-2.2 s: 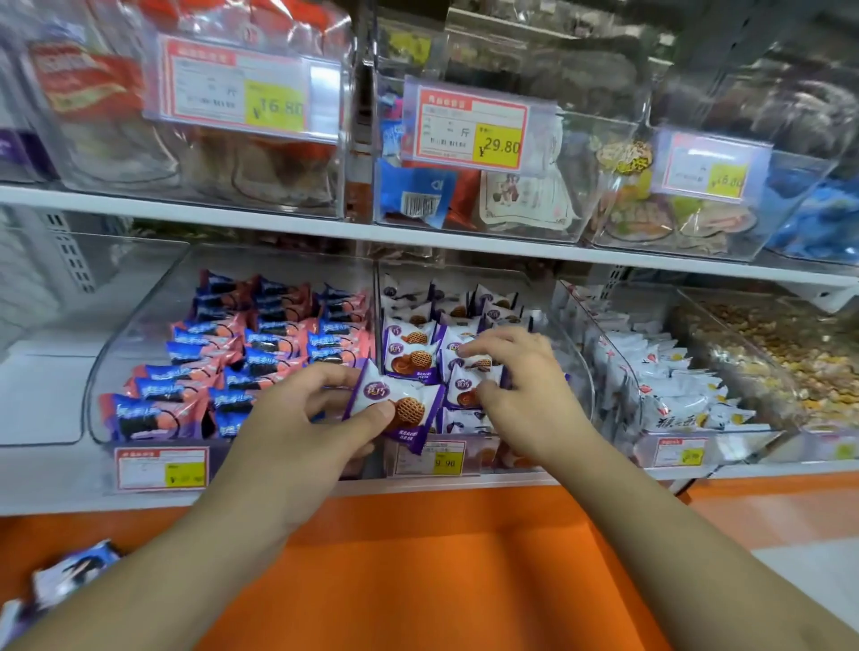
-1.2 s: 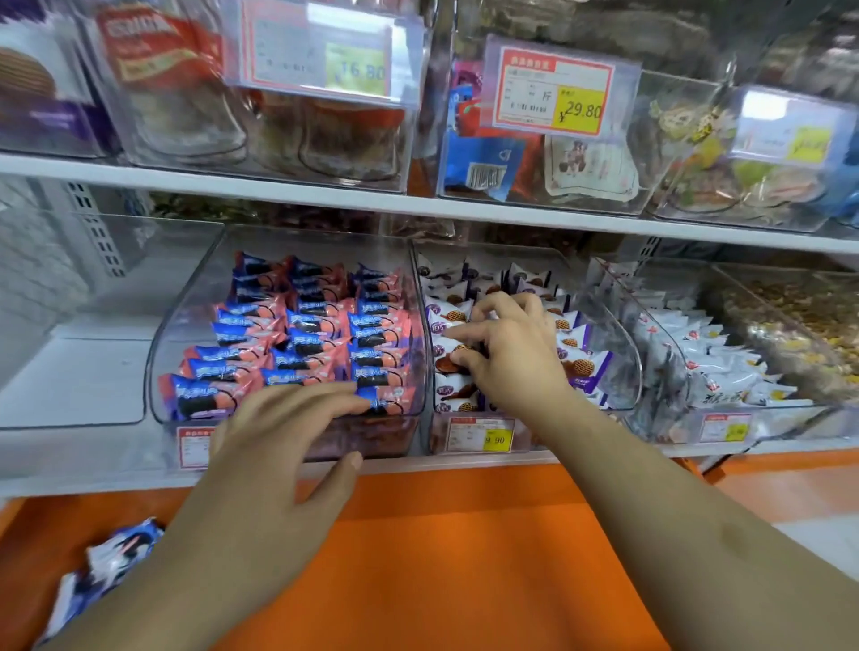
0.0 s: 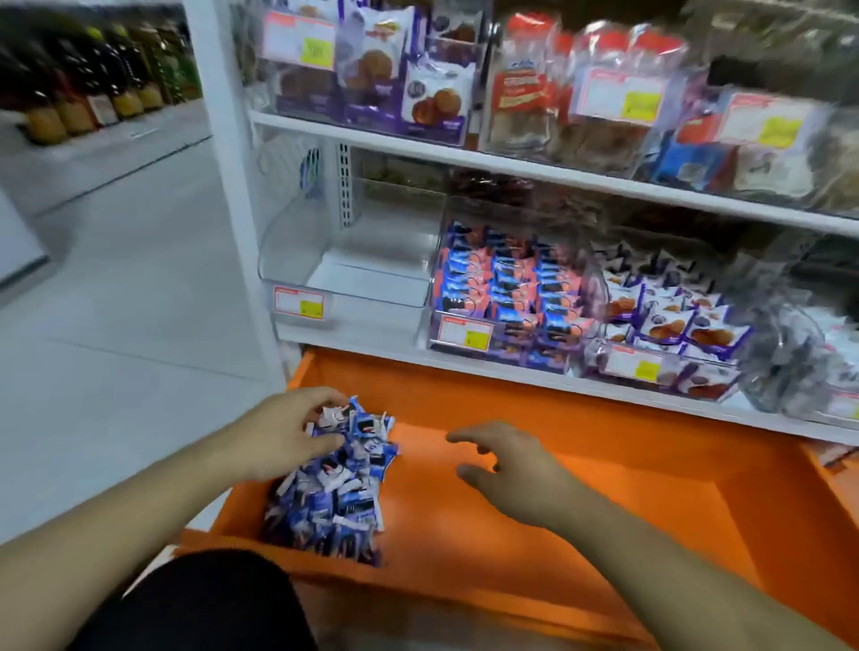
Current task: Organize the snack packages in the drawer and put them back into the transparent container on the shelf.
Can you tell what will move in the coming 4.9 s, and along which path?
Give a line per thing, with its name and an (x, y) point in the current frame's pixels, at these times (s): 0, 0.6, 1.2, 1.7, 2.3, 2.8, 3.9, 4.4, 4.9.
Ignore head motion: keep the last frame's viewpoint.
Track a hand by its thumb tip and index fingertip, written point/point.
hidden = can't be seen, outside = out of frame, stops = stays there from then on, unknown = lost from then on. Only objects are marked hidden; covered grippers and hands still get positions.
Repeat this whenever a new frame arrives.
blue and white cookie packet: hidden hidden (407, 432) (472, 370) (537, 315) (475, 283) (345, 226) (333, 236) (338, 236)
blue and white cookie packet: hidden hidden (366, 409) (437, 328) (471, 307) (420, 292) (275, 237) (280, 240) (271, 237)
left hand: (343, 445)/(353, 407) (359, 431)/(360, 393) (366, 432)/(377, 404) (453, 337)/(453, 322) (492, 302)/(495, 304) (419, 286)/(434, 284) (272, 225)/(273, 226) (275, 242)/(269, 247) (264, 247)/(268, 249)
right hand: (456, 469)/(445, 434) (372, 456)/(371, 411) (410, 434)/(409, 418) (479, 348)/(492, 313) (561, 329)/(562, 308) (482, 293)/(508, 261) (357, 238)/(360, 221) (344, 235)/(337, 231) (346, 231)/(344, 222)

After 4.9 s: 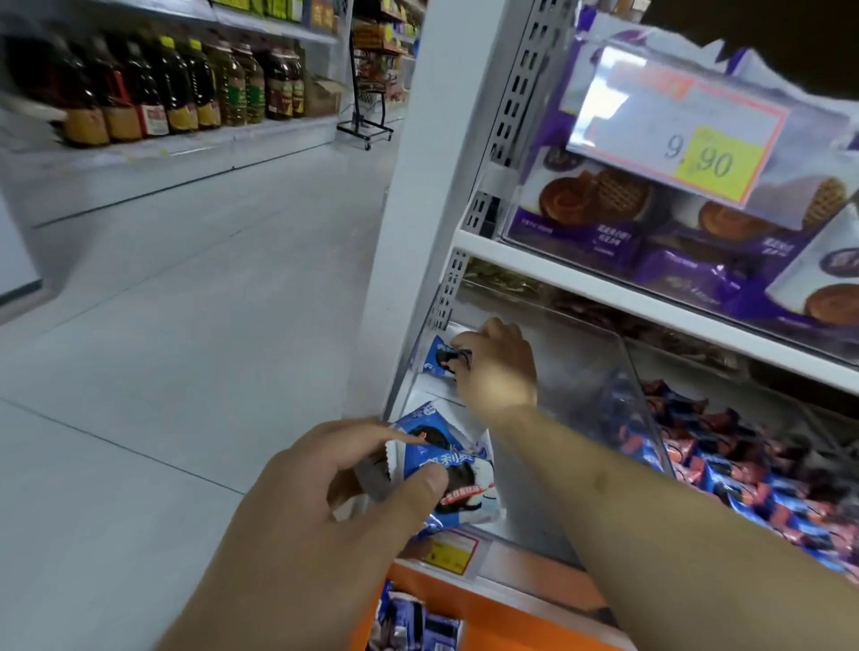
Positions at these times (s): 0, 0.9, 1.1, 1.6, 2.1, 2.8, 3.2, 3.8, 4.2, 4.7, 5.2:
blue and white cookie packet: (452, 485) (516, 426) (510, 380) (496, 371) (506, 377) hidden hidden hidden hidden hidden hidden
blue and white cookie packet: (427, 432) (434, 435) (437, 449) (447, 468) (458, 477) (566, 398) (555, 394) (556, 406) (560, 398) stops
left hand: (461, 547)/(426, 486) (442, 481)/(458, 437) (433, 487)/(449, 434) (444, 509)/(458, 452) (454, 519)/(473, 442) (562, 415)/(571, 385) (539, 404)/(555, 381) (546, 409)/(557, 385) (559, 409)/(555, 383) (557, 400)/(552, 381) (561, 402)/(566, 384)
right hand: (459, 356)/(455, 339) (527, 445)/(543, 426) (521, 386)/(533, 375) (508, 377)/(511, 370) (523, 405)/(520, 355) (665, 481)/(654, 428) (665, 487)/(650, 431) (670, 490)/(651, 434) (668, 491)/(648, 443) (672, 489)/(648, 435) (673, 487)/(647, 432)

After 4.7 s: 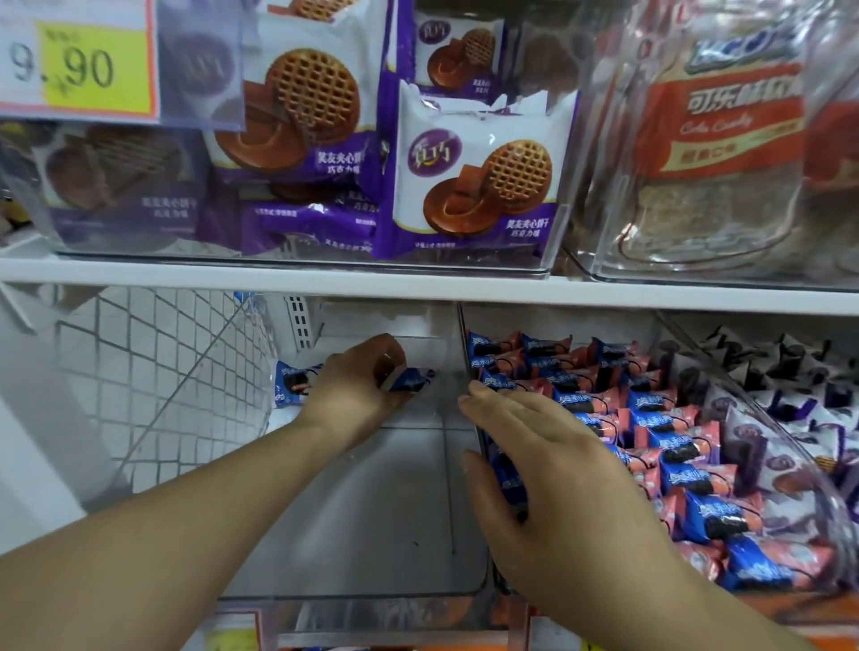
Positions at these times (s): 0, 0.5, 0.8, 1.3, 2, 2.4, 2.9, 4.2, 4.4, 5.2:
blue and white cookie packet: hidden hidden hidden (367, 391) (365, 391) (362, 384) (353, 402) stops
left hand: (412, 390)/(398, 373) (419, 390)/(419, 369) (414, 392)/(415, 363) (369, 409)/(370, 367) (351, 407)/(372, 381) (349, 403)/(359, 366) (338, 622)/(349, 570) outside outside outside
right hand: (472, 465)/(457, 408) (473, 463)/(456, 404) (473, 460)/(457, 405) (473, 464)/(457, 407) (472, 467)/(460, 406) (472, 464)/(459, 404) (453, 556)/(449, 457) outside outside outside

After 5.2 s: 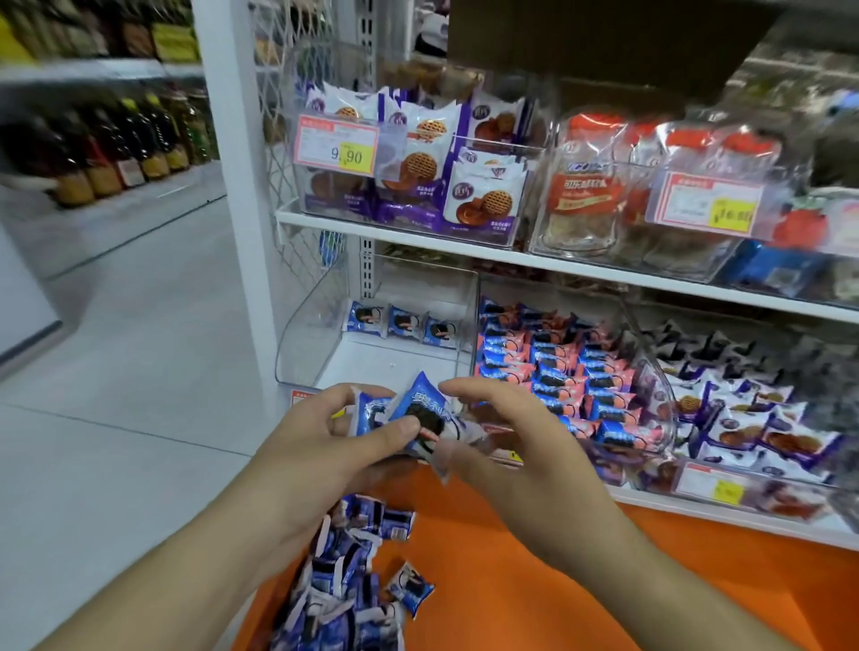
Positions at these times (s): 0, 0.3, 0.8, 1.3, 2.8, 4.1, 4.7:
blue and white cookie packet: (429, 412) (450, 398) (356, 319) stops
blue and white cookie packet: (372, 413) (367, 396) (293, 351) (315, 351) (396, 325) stops
blue and white cookie packet: hidden hidden hidden hidden hidden (348, 550) (369, 511)
left hand: (411, 436)/(398, 407) (365, 413)/(375, 374) (297, 347)/(273, 330) (317, 347)/(303, 332) (317, 431)/(331, 410) (274, 590)/(309, 486) (323, 480)/(319, 485)
right hand: (442, 450)/(442, 390) (458, 420)/(465, 381) (362, 328)/(360, 314) (361, 321)/(362, 306) (407, 326)/(399, 314) (335, 566)/(342, 536) (349, 521)/(350, 506)

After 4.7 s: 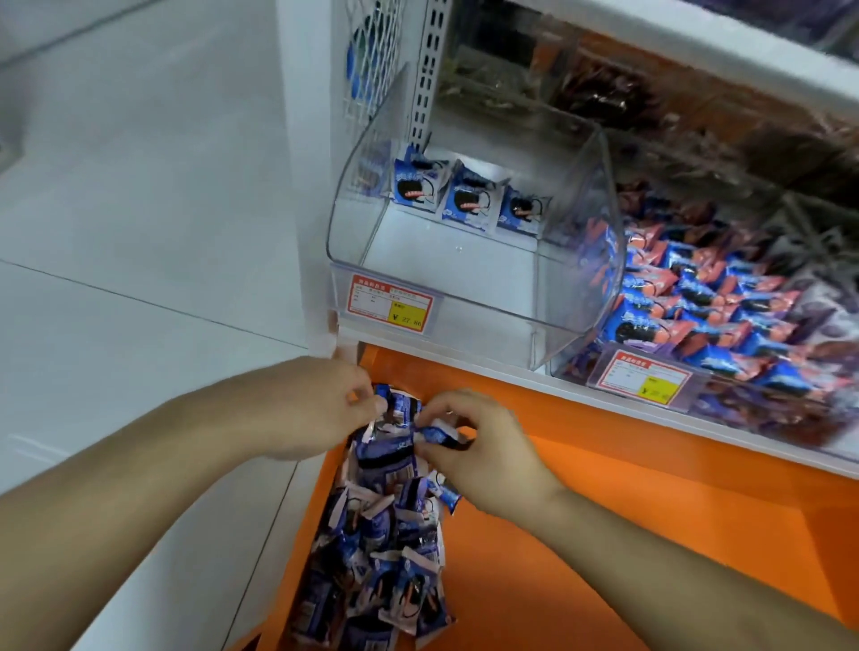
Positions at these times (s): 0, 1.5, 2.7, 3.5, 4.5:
blue and white cookie packet: (389, 407) (604, 390) (546, 234) (534, 210) (533, 206)
blue and white cookie packet: (443, 434) (772, 435) (743, 285) (703, 258) (535, 229)
left hand: (394, 399)/(380, 398) (671, 423)/(680, 349) (547, 259)/(559, 223) (533, 214)/(542, 190) (528, 236)/(529, 212)
right hand: (417, 443)/(420, 428) (708, 413)/(751, 321) (731, 280)/(775, 228) (696, 258)/(736, 220) (618, 309)/(628, 233)

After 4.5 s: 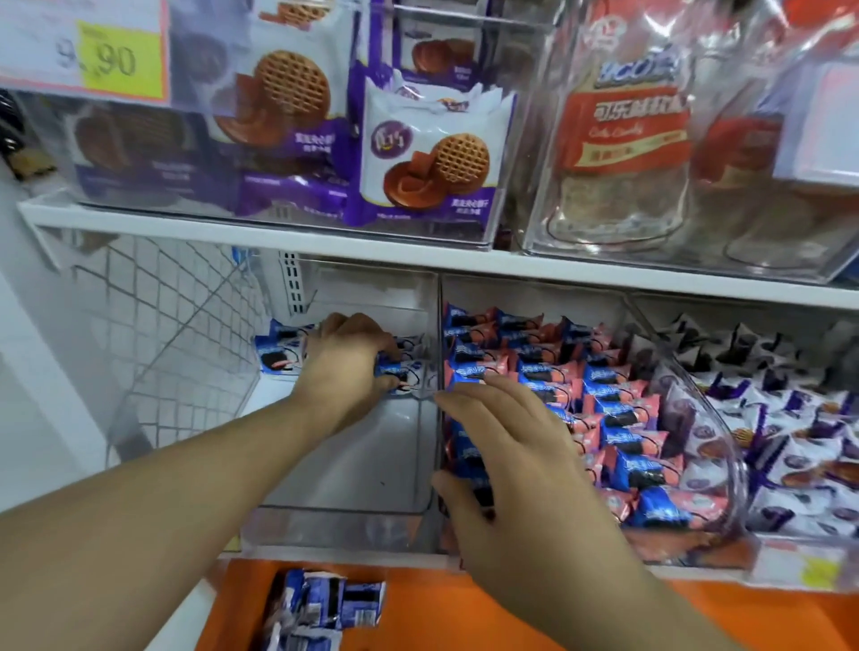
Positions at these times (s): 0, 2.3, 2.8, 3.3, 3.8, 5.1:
blue and white cookie packet: hidden outside outside outside (510, 594) (317, 367)
blue and white cookie packet: hidden outside outside outside outside (118, 507)
left hand: (396, 384)/(391, 361) outside outside outside/(472, 632) outside/(192, 482) (139, 511)/(126, 446)
right hand: (440, 484)/(436, 397) outside/(247, 648) outside/(418, 570) (501, 625)/(504, 560) (528, 619)/(508, 529) (337, 375)/(318, 357)

